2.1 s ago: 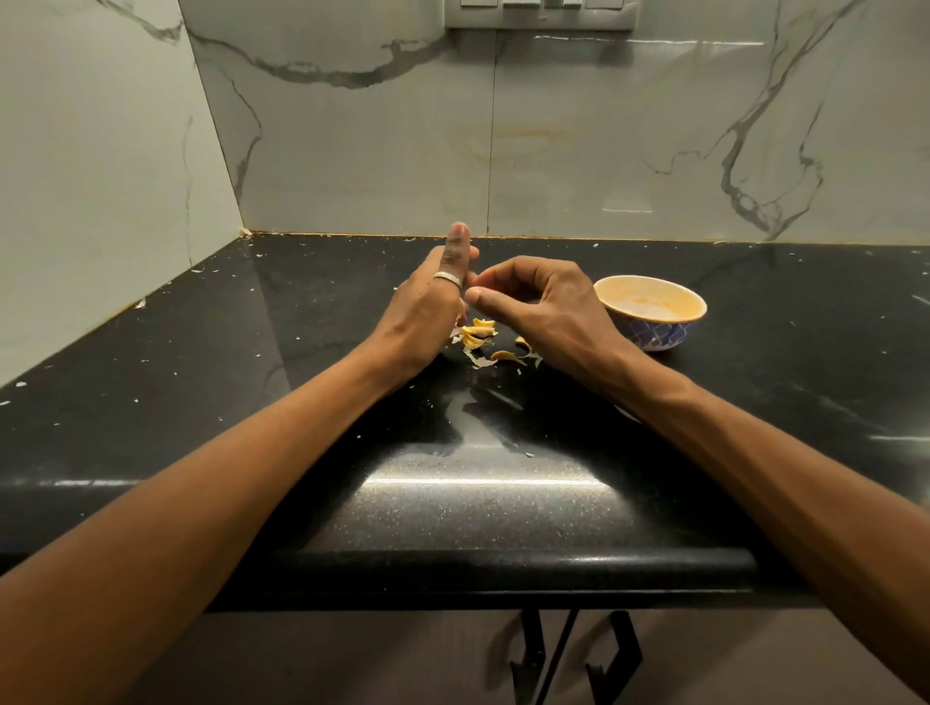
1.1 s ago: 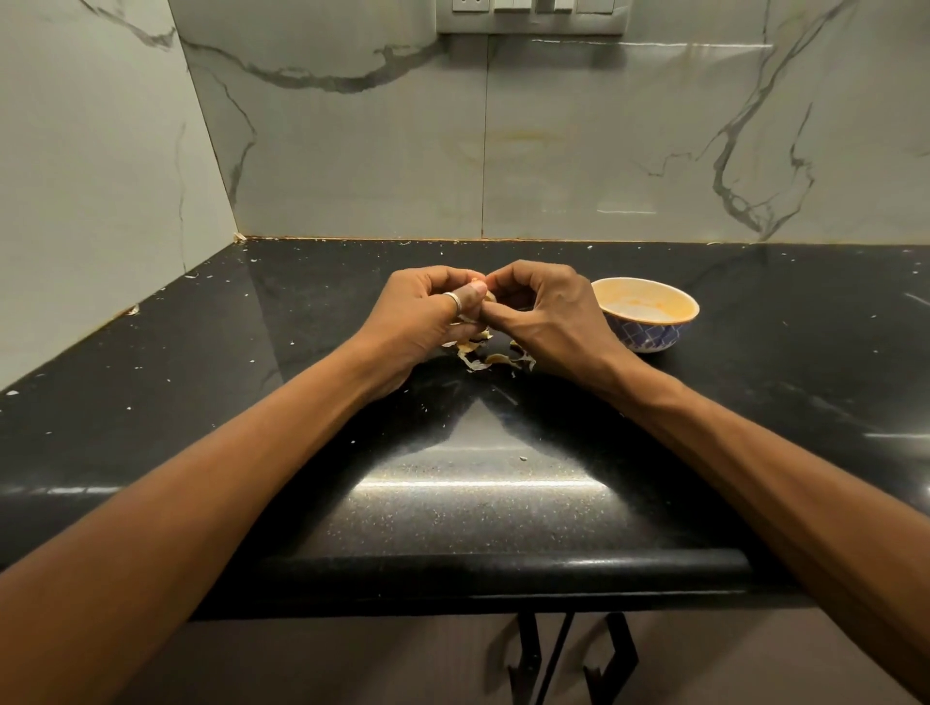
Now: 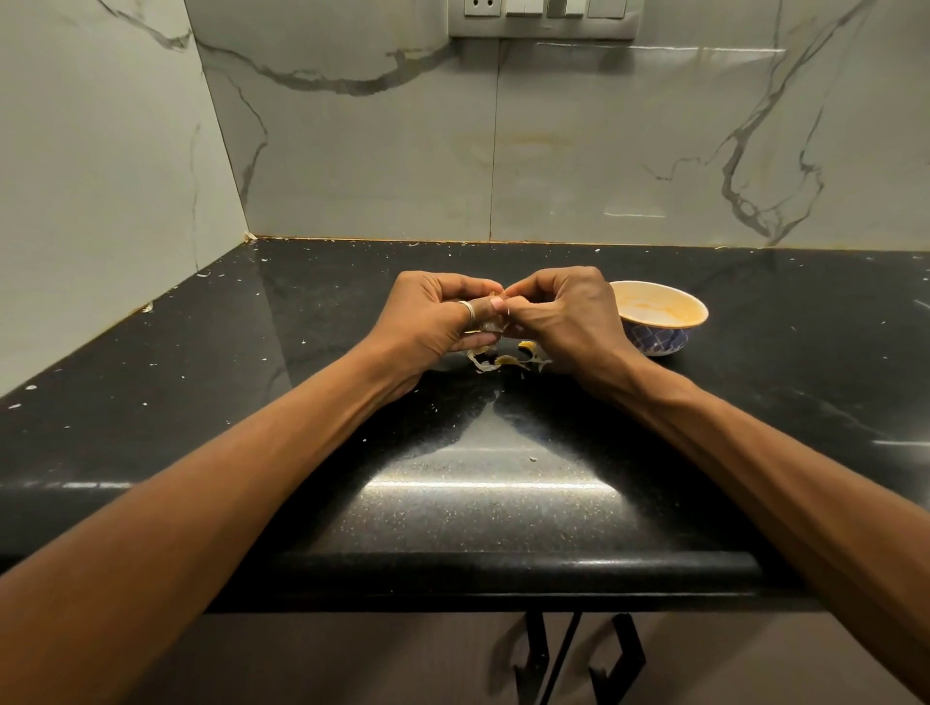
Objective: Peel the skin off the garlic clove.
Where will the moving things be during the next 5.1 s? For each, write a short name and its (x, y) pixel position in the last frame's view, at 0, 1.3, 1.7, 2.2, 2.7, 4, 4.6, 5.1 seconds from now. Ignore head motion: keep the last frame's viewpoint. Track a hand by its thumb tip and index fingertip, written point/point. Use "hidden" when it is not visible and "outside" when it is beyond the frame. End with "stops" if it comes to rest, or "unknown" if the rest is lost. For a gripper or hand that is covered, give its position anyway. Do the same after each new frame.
garlic piece with papery skin: (494, 315) (485, 308) (475, 297) (478, 300) (490, 288) (489, 310) (493, 303) hidden
left hand: (499, 309)/(503, 299) (473, 295)/(481, 289) (461, 288)/(469, 281) (493, 304)/(476, 259) (491, 300)/(493, 284) (502, 323)/(504, 293) (493, 311)/(495, 301) (491, 312)/(486, 308)
right hand: (496, 299)/(501, 305) (513, 310)/(501, 298) (505, 321)/(495, 306) (485, 298)/(487, 287) (491, 290)/(502, 295) (499, 304)/(508, 303) (488, 305)/(499, 305) (482, 308)/(497, 305)

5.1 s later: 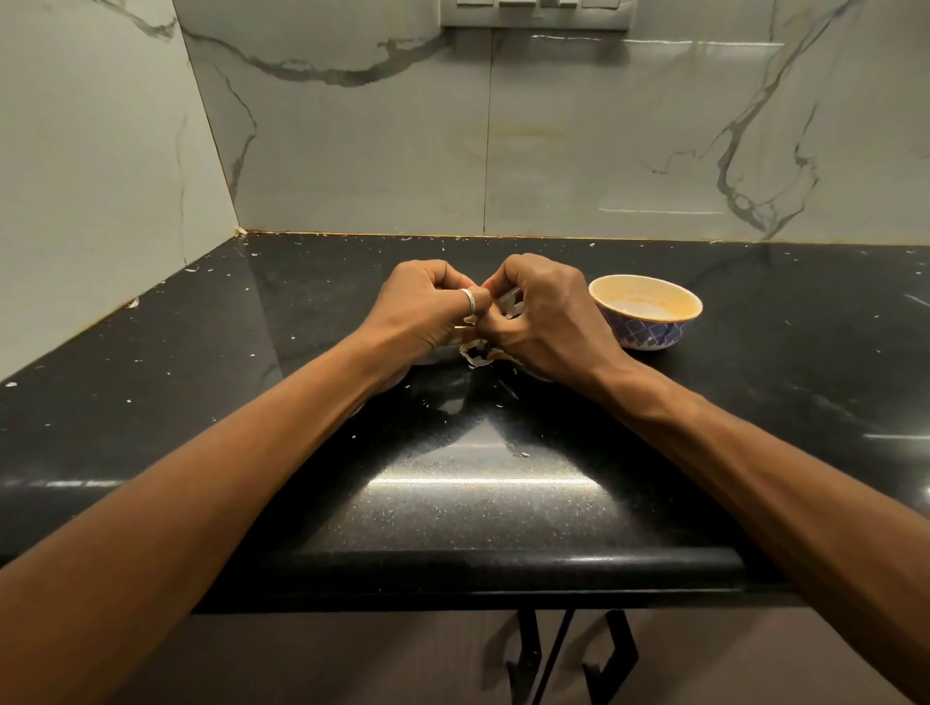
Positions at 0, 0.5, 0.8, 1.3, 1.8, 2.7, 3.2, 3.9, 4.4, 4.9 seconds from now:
left hand: (483, 307)/(478, 302) (497, 297)/(477, 310) (489, 296)/(464, 302) (469, 284)/(456, 289) (479, 288)/(475, 279) (499, 295)/(493, 287) (485, 283)/(495, 288) (486, 298)/(489, 297) (480, 315)/(495, 301) (485, 319)/(491, 308)
right hand: (474, 302)/(489, 299) (465, 316)/(494, 305) (482, 301)/(485, 300) (502, 294)/(493, 293) (489, 295)/(494, 285) (486, 301)/(494, 288) (493, 307)/(490, 293) (491, 305)/(492, 298) (499, 308)/(498, 302) (500, 301)/(499, 297)

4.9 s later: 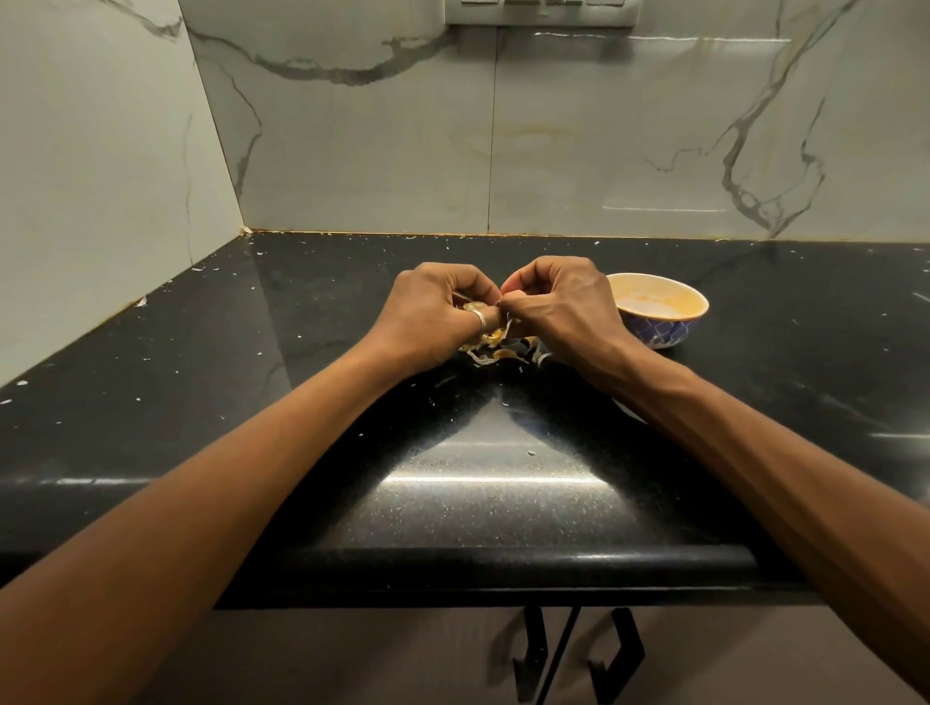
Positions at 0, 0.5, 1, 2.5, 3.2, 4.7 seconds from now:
garlic piece with papery skin: (480, 310) (477, 302) (474, 304) (493, 283) (480, 269) (471, 288)
left hand: (491, 317)/(497, 307) (494, 303)/(494, 304) (504, 318)/(476, 266) (510, 304)/(499, 284) (481, 274)/(478, 257) (492, 306)/(493, 294)
right hand: (506, 299)/(504, 295) (517, 288)/(513, 288) (511, 273)/(499, 276) (503, 280)/(506, 284) (515, 276)/(511, 258) (502, 287)/(504, 287)

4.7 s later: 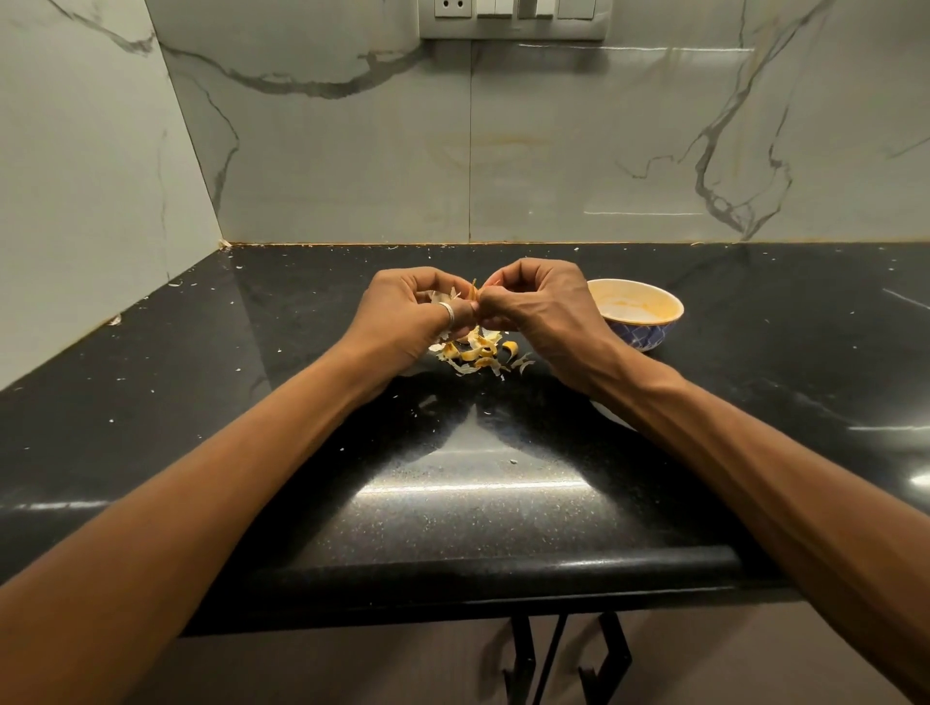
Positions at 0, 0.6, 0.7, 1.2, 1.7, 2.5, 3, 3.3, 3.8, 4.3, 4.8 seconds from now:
garlic piece with papery skin: (450, 298) (443, 298) (445, 298) (458, 305) (458, 306) (435, 296) (436, 299) (438, 295) (445, 293) (466, 285) (463, 286)
left hand: (472, 315)/(473, 303) (469, 309)/(462, 280) (468, 310)/(461, 279) (482, 322)/(481, 288) (488, 323)/(490, 299) (459, 302)/(460, 286) (462, 306)/(464, 285) (465, 309)/(451, 262) (465, 315)/(435, 239) (467, 305)/(462, 276) (470, 303)/(457, 283)
right hand: (482, 296)/(484, 296) (477, 293)/(474, 297) (478, 293)/(474, 294) (478, 289)/(481, 304) (478, 302)/(484, 313) (467, 309)/(463, 301) (476, 307)/(469, 290) (465, 305)/(479, 266) (459, 288)/(456, 288) (469, 281)/(471, 282) (471, 284)/(461, 285)

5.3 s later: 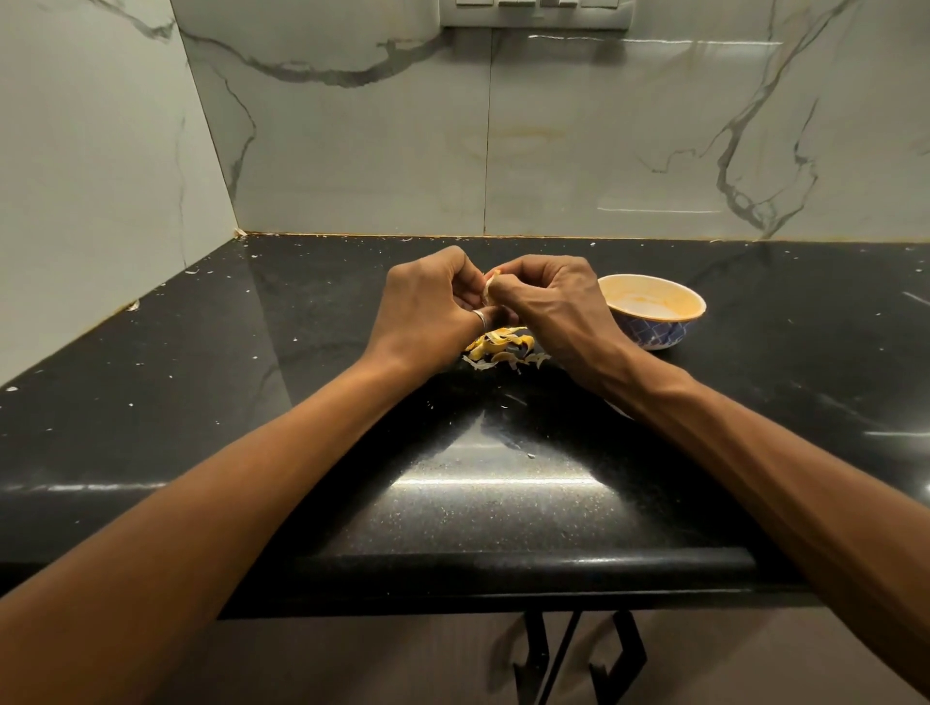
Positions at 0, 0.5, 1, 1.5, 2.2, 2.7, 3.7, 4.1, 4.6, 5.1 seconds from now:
left hand: (510, 311)/(484, 290) (504, 318)/(486, 300) (481, 322)/(488, 293) (485, 327)/(491, 293) (500, 306)/(486, 274) (489, 281)/(484, 279) (470, 270)/(473, 263) (466, 269)/(471, 260) (487, 285)/(487, 276) (484, 287)/(488, 275)
right hand: (490, 278)/(481, 291) (479, 274)/(482, 303) (492, 284)/(486, 304) (488, 290)/(495, 311) (492, 291)/(480, 289) (489, 289)/(482, 282) (497, 281)/(488, 276) (503, 303)/(484, 279) (490, 280)/(491, 284) (505, 283)/(497, 290)

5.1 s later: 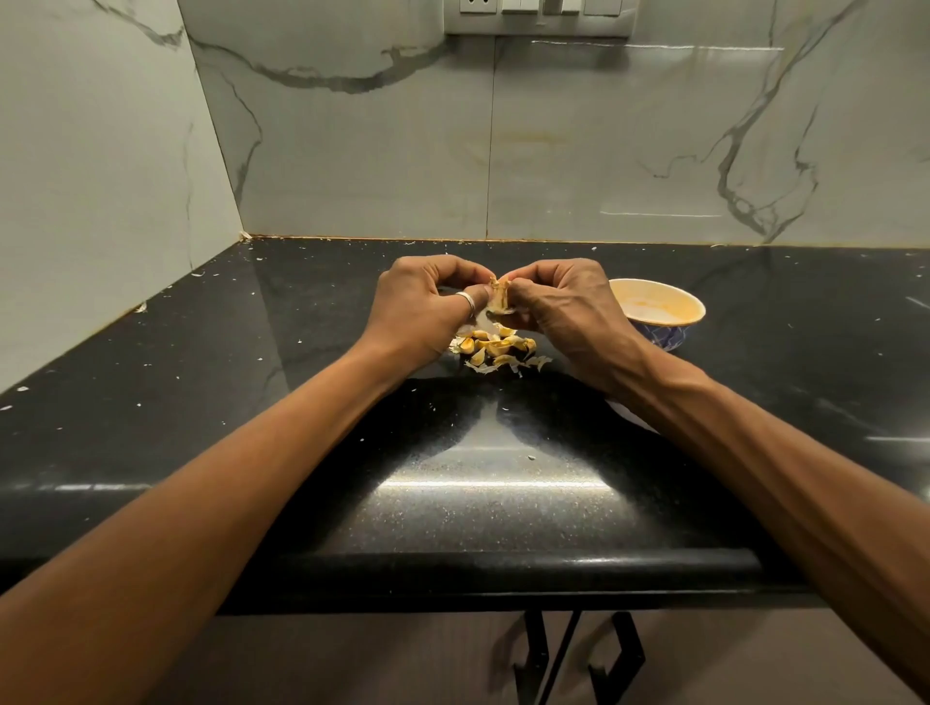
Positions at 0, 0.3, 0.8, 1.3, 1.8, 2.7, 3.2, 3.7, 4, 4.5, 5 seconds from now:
garlic piece with papery skin: (498, 297) (499, 293) (490, 290) (491, 289) (484, 291) (492, 292) (487, 288) (479, 289) (479, 291) (483, 294) (491, 298)
right hand: (507, 288)/(499, 294) (513, 286)/(502, 287) (496, 284)/(489, 282) (496, 288)/(489, 279) (485, 297)/(486, 286) (504, 310)/(493, 294) (498, 302)/(489, 286) (491, 300)/(488, 293) (491, 296)/(485, 296) (493, 291)/(488, 295) (491, 299)/(493, 308)

